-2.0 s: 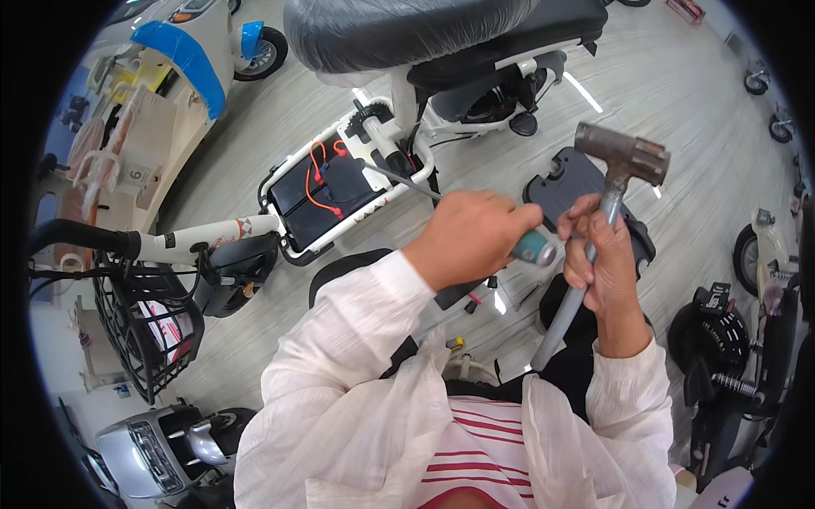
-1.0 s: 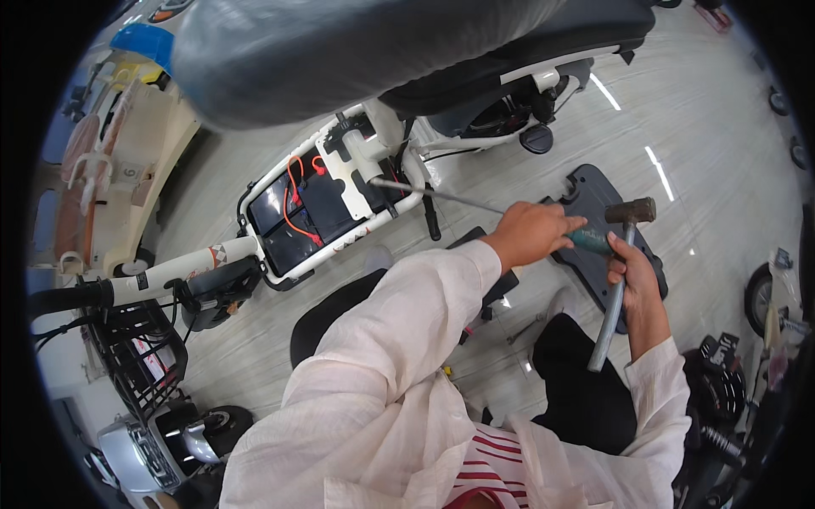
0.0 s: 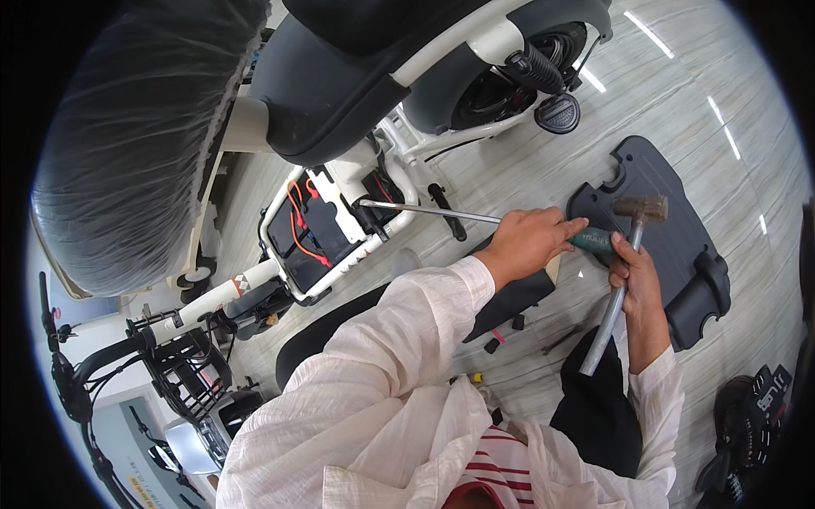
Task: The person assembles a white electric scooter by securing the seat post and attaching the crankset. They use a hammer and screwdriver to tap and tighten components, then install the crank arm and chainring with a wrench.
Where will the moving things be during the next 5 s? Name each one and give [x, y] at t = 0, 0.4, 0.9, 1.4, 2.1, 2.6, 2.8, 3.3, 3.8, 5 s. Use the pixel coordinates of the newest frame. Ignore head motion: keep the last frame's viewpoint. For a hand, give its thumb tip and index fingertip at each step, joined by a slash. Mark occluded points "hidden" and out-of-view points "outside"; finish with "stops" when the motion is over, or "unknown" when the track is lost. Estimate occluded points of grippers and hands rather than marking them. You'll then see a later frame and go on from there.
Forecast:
long screwdriver with green handle: [502, 221] [501, 224] [501, 221] [500, 216] [490, 212] [491, 211] [485, 218] [440, 249] [362, 281] [295, 314]
hammer with metal handle: [627, 267] [627, 267] [622, 269] [661, 295] [648, 304] [674, 303] [664, 319] [634, 413] outside outside
left hand: [568, 250]/[585, 225] [570, 252]/[585, 226] [567, 251]/[585, 225] [569, 236]/[588, 214] [566, 234]/[589, 207] [569, 237]/[597, 205] [563, 243]/[594, 211] [524, 276]/[557, 232] [422, 309]/[415, 268] [322, 331]/[296, 313]
right hand: [618, 233]/[615, 237] [620, 234]/[616, 237] [613, 235]/[611, 238] [678, 252]/[665, 263] [650, 259]/[641, 277] [685, 255]/[672, 276] [672, 274]/[661, 296] [641, 373]/[631, 385] outside [366, 501]/[374, 489]

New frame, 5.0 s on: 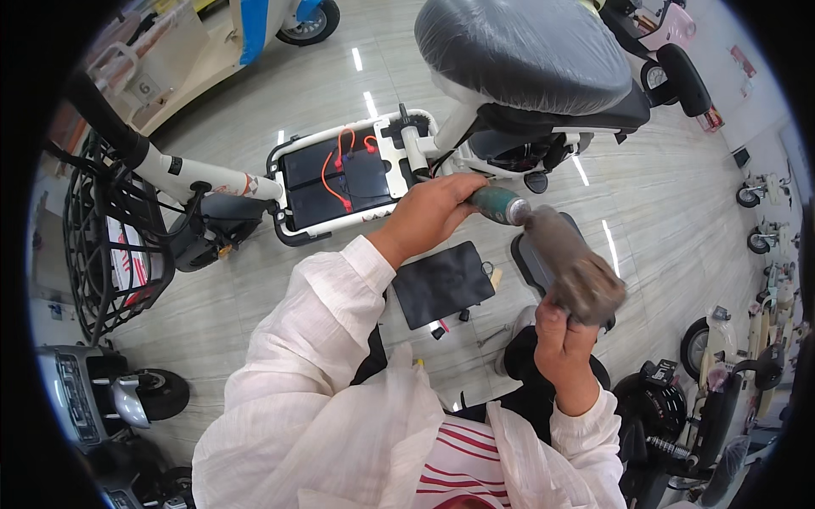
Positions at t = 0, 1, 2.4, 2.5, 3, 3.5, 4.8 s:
long screwdriver with green handle: [458, 190] [495, 215] [481, 233] [481, 232] [495, 221] [491, 216] [483, 223]
hammer with metal handle: [569, 314] [605, 292] [580, 302] [578, 304] [575, 308] stops
left hand: [470, 209]/[484, 183] [523, 246]/[553, 228] [521, 273]/[532, 260] [521, 273]/[530, 259] [534, 252]/[541, 239] [531, 246]/[539, 231] [525, 258]/[531, 246]
right hand: [547, 304]/[545, 297] [608, 287]/[587, 294] [589, 281]/[582, 285] [587, 281]/[580, 286] [583, 286]/[578, 291] [578, 275]/[571, 282] [576, 283]/[573, 287]

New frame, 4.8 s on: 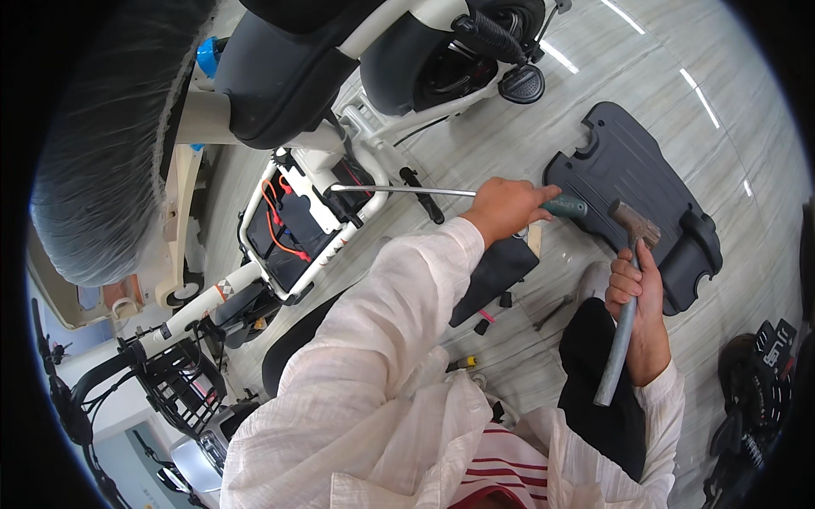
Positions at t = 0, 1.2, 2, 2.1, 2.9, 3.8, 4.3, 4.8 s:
long screwdriver with green handle: [463, 193] [464, 197] [464, 192] [464, 191] [463, 189] [458, 188] [443, 180] [360, 216]
hammer with metal handle: [633, 286] [626, 292] [628, 280] [621, 284] [624, 287] [622, 289] [654, 300] [631, 461]
left hand: [548, 220]/[555, 193] [544, 220]/[552, 193] [547, 216]/[558, 185] [547, 215]/[558, 184] [550, 210]/[559, 176] [544, 204]/[554, 170] [540, 197]/[551, 144] [450, 224]/[438, 168]
right hand: [642, 239]/[634, 255] [634, 241]/[625, 259] [638, 230]/[628, 248] [630, 233]/[620, 253] [633, 233]/[624, 253] [638, 232]/[623, 256] [675, 239]/[647, 275] [654, 450]/[621, 437]

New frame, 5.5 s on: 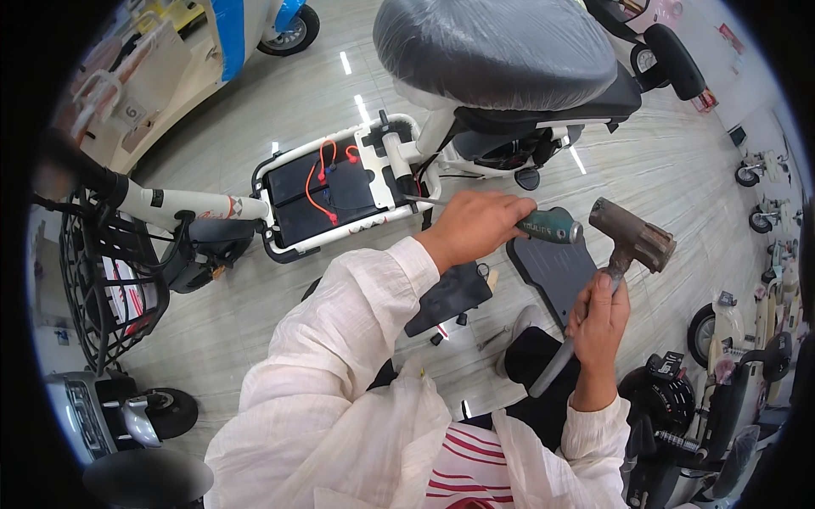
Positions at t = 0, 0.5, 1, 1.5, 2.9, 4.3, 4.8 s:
long screwdriver with green handle: [478, 210] [468, 208] [473, 213] [458, 207] [421, 291] [327, 315] [327, 315]
hammer with metal handle: [605, 286] [598, 284] [596, 286] [594, 287] [504, 321] [442, 284] [442, 284]
left hand: [521, 234]/[529, 210] [504, 239]/[515, 215] [507, 244]/[519, 219] [496, 233]/[510, 206] [461, 330]/[485, 301] [404, 344]/[413, 330] [404, 345]/[410, 332]

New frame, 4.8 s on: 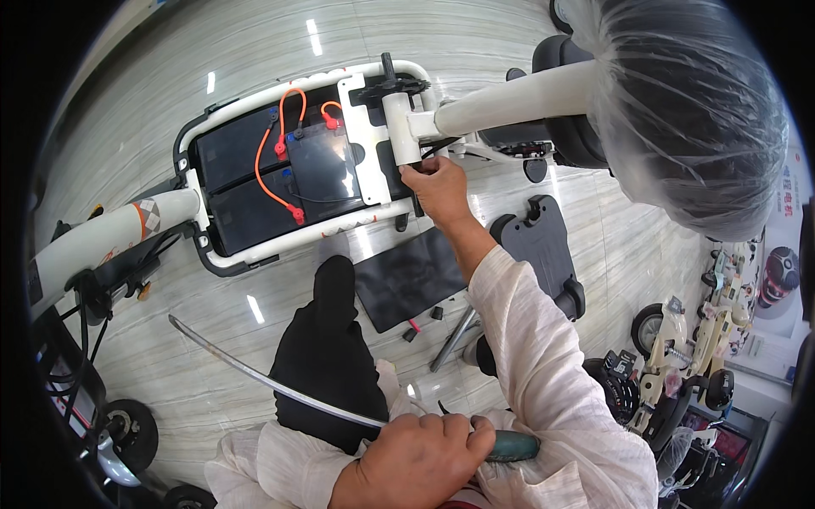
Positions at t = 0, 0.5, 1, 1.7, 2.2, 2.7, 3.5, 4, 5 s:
long screwdriver with green handle: [341, 412] [340, 411] [322, 417] [320, 414] [318, 408] [318, 407] [309, 407] stops
left hand: [462, 452]/[466, 435] [458, 451]/[464, 434] [437, 457]/[445, 439] [427, 466]/[439, 446] [431, 460]/[437, 434] [430, 459]/[440, 429] [416, 458]/[426, 435] stops

